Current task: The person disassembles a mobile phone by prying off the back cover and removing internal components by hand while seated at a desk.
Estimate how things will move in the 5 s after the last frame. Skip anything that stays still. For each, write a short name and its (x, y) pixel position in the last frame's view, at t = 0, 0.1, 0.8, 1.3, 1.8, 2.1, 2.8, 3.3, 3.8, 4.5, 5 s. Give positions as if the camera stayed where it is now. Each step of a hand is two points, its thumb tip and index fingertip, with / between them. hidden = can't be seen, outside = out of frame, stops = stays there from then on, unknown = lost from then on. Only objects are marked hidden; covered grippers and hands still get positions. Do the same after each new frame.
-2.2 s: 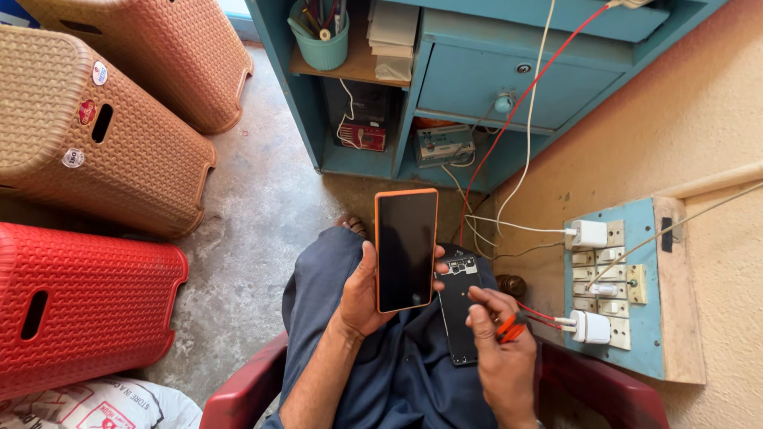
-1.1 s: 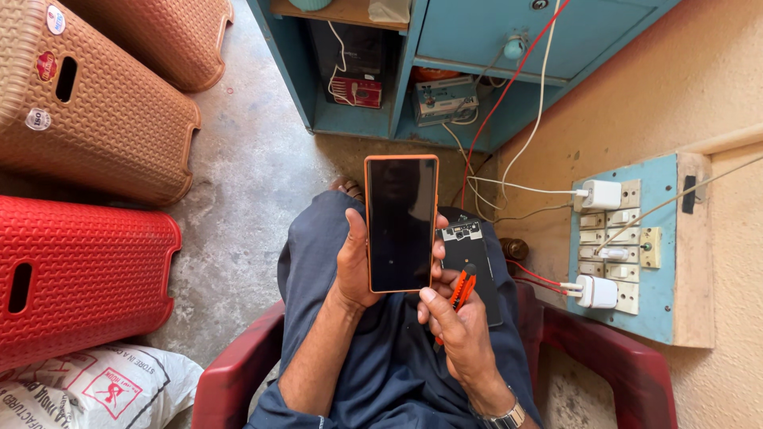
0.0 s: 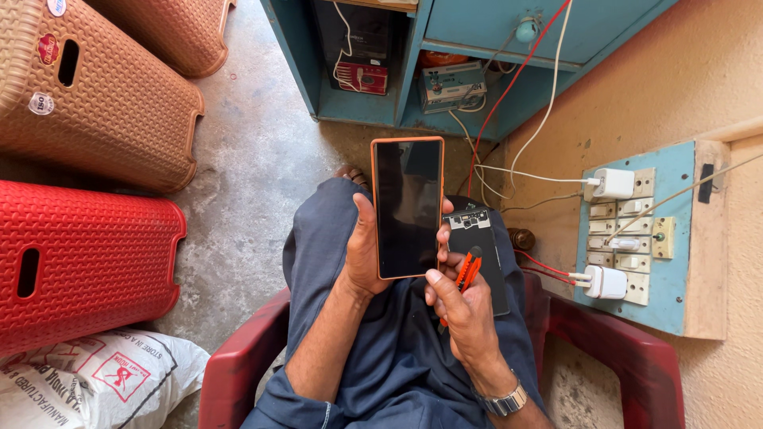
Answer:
smartphone in orange case: (408, 209) (408, 210) (453, 233) (449, 293) (438, 295) (434, 301) (491, 379) outside hidden hidden hidden
orange utility knife: (463, 280) (463, 282) (489, 289) (491, 346) (501, 374) (488, 372) (613, 388) outside outside outside (623, 232)
black disassembled phone body: (478, 260) (478, 260) (478, 260) (478, 260) (478, 260) (478, 260) (478, 260) (478, 260) (478, 260) (654, 350) (591, 238)
left hand: (350, 196)/(445, 201) (350, 198)/(445, 205) (396, 225)/(484, 219) (384, 291)/(483, 275) (368, 288)/(474, 271) (362, 296)/(473, 281) (438, 395)/(527, 387) (495, 291)/(543, 307) (639, 358)/(644, 360) (631, 314)/(613, 289) (577, 207)/(565, 196)
right hand: (433, 274)/(435, 261) (434, 275)/(434, 261) (450, 282)/(458, 272) (460, 340)/(456, 321) (456, 362)/(464, 341) (435, 365)/(460, 342) (545, 383)/(548, 359) outside outside outside (605, 219)/(608, 207)

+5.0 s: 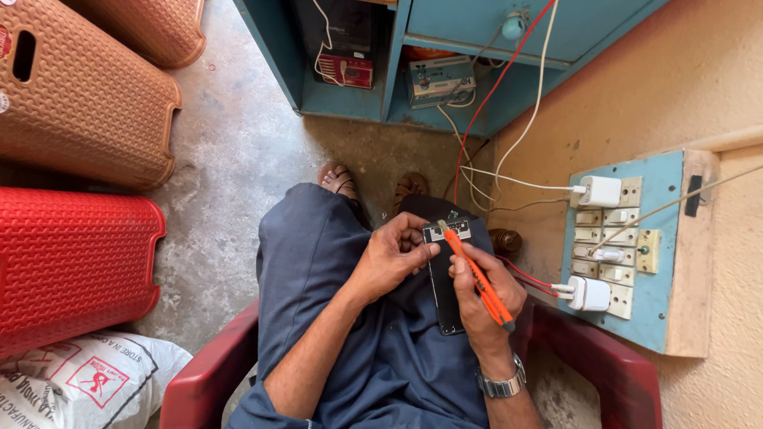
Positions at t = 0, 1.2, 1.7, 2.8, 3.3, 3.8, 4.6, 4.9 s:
orange utility knife: (477, 274) (490, 197) (497, 193) (524, 203) (536, 202) (446, 269) (452, 260) (456, 259)
black disassembled phone body: (453, 276) (460, 206) (466, 201) (477, 209) (478, 210) (447, 235) stops
left hand: (439, 245)/(433, 230) (442, 182)/(437, 172) (448, 178)/(442, 169) (457, 184)/(452, 172) (439, 205)/(443, 168) (411, 234)/(417, 230) stops
right hand: (460, 260)/(466, 246) (478, 179)/(484, 166) (485, 177)/(489, 163) (514, 182)/(520, 170) (506, 182)/(516, 164) (435, 254)/(438, 239) (441, 245)/(446, 231) (445, 244)/(450, 230)

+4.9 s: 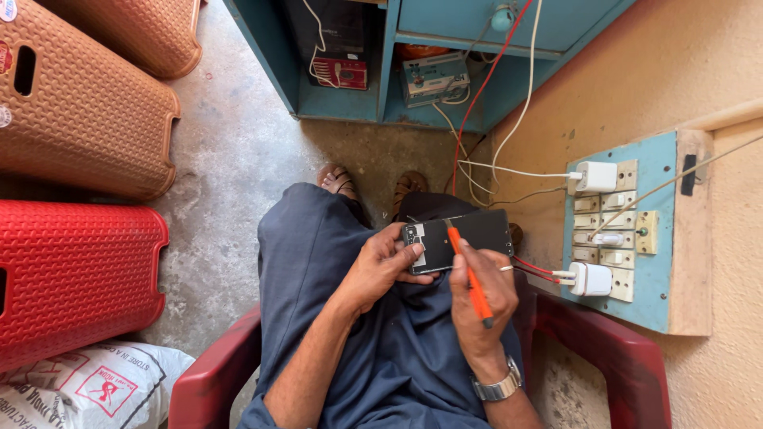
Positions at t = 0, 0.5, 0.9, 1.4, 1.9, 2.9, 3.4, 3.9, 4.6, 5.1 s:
orange utility knife: (471, 275) (494, 271) (514, 263) (527, 252) (520, 253) (522, 261) (522, 265) (500, 273) (489, 280) (499, 281)
left hand: (419, 246)/(426, 239) (425, 243)/(432, 234) (425, 239)/(431, 234) (430, 229)/(437, 224) (427, 231)/(435, 226) (431, 238)/(437, 233) (432, 241)/(440, 236) (433, 245)/(438, 240) (430, 251)/(437, 243) (428, 256)/(434, 247)
right hand: (457, 256)/(462, 239) (484, 253)/(490, 237) (506, 245)/(512, 232) (517, 234)/(525, 221) (511, 237)/(519, 225) (514, 245)/(520, 232) (512, 248)/(520, 235) (488, 258)/(494, 243) (477, 267)/(482, 250) (488, 263)/(494, 248)

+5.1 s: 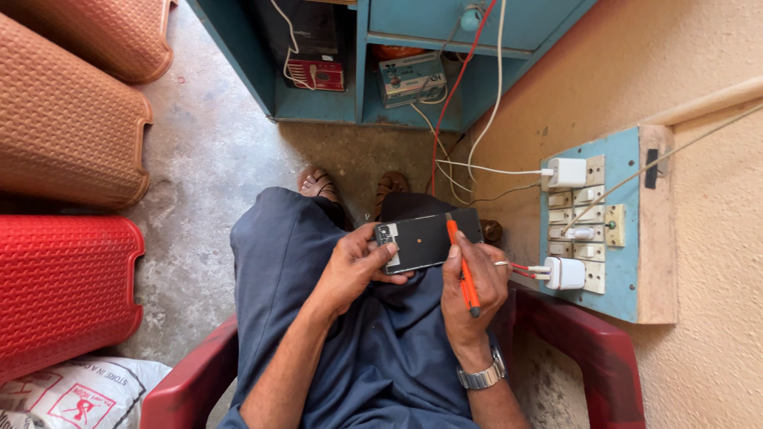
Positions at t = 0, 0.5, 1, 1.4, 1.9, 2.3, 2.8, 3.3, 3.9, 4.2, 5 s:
orange utility knife: (464, 266) (436, 272) (417, 279) (411, 275) (450, 261) (493, 250) (498, 248) (494, 252) (499, 255) (500, 252) (488, 267)
black disassembled phone body: (429, 241) (429, 243) (431, 242) (431, 241) (429, 238) (435, 233) (437, 233) (434, 236) (431, 242) (427, 253) (433, 271)
left hand: (392, 244)/(399, 235) (391, 246)/(398, 238) (392, 246)/(399, 238) (392, 244)/(397, 238) (392, 239)/(401, 230) (400, 235)/(408, 226) (404, 232)/(413, 228) (397, 238)/(405, 231) (395, 245)/(401, 238) (396, 267)/(400, 260) (439, 235)/(439, 222)
right hand: (452, 247)/(457, 231) (425, 254)/(428, 238) (403, 264)/(403, 245) (396, 261)/(397, 242) (439, 245)/(444, 231) (485, 234)/(488, 221) (491, 230)/(496, 217) (488, 233)/(493, 221) (494, 237)/(498, 225) (486, 235)/(497, 218) (465, 256)/(481, 235)

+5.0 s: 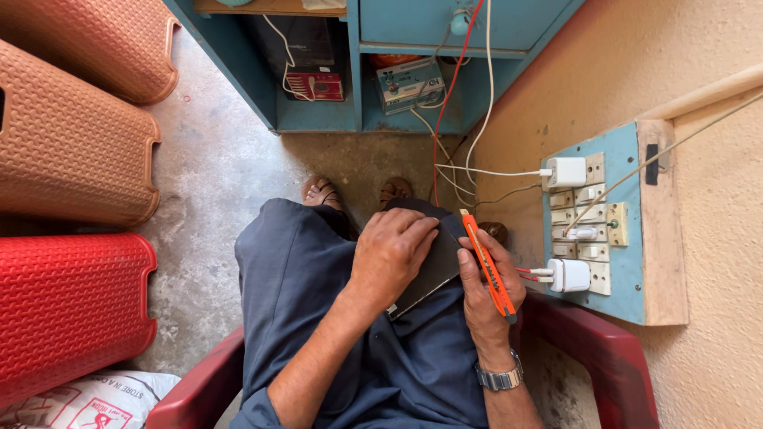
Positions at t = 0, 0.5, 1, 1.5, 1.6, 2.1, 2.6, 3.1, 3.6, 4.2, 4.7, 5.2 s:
orange utility knife: (489, 266) (479, 271) (484, 266) (485, 282) (458, 283) (429, 270) (421, 269) (438, 267) (440, 262) (446, 264) (451, 265) (461, 267)
black disassembled phone body: (429, 272) (422, 279) (413, 282) (431, 275) (426, 276) (422, 271) (432, 266) (434, 267) (423, 273) (430, 275) stops
left hand: (434, 233)/(433, 220) (424, 234)/(420, 230) (394, 211)/(392, 225) (408, 244)/(404, 244) (407, 248)/(402, 247) (404, 244)/(402, 240) (405, 247)/(409, 232) (408, 247)/(413, 230) (404, 243)/(411, 228) (410, 246)/(417, 228) (411, 248)/(417, 229) (409, 246)/(412, 234)
right hand: (463, 255)/(480, 231) (455, 256)/(465, 237) (459, 254)/(470, 234) (477, 265)/(474, 242) (449, 270)/(455, 246) (416, 261)/(420, 237) (409, 261)/(409, 237) (426, 256)/(429, 236) (425, 253)/(426, 232) (432, 253)/(433, 235) (437, 254)/(437, 235) (450, 255)/(452, 237)

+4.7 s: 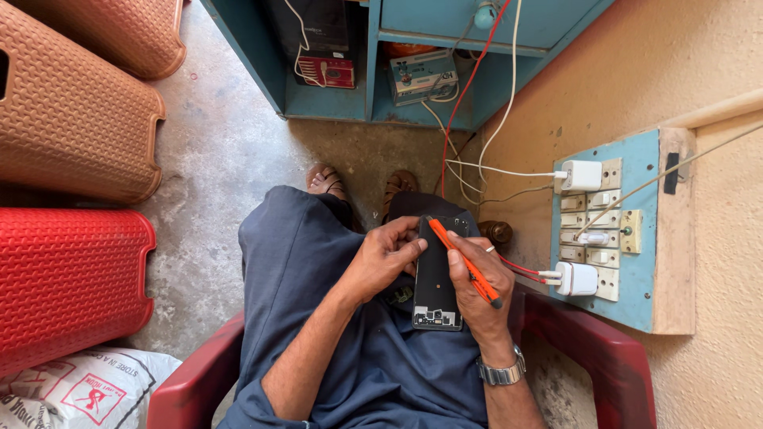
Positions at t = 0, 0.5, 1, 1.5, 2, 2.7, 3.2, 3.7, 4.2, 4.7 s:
orange utility knife: (465, 262) (476, 265) (441, 261) (446, 262) (466, 260) (476, 258) (469, 256) (477, 258) stops
right hand: (451, 251)/(452, 232) (465, 253)/(468, 234) (428, 251)/(433, 228) (433, 251)/(437, 230) (455, 249)/(460, 230) (464, 244)/(471, 225) (458, 246)/(463, 226) (465, 246)/(473, 225) stops

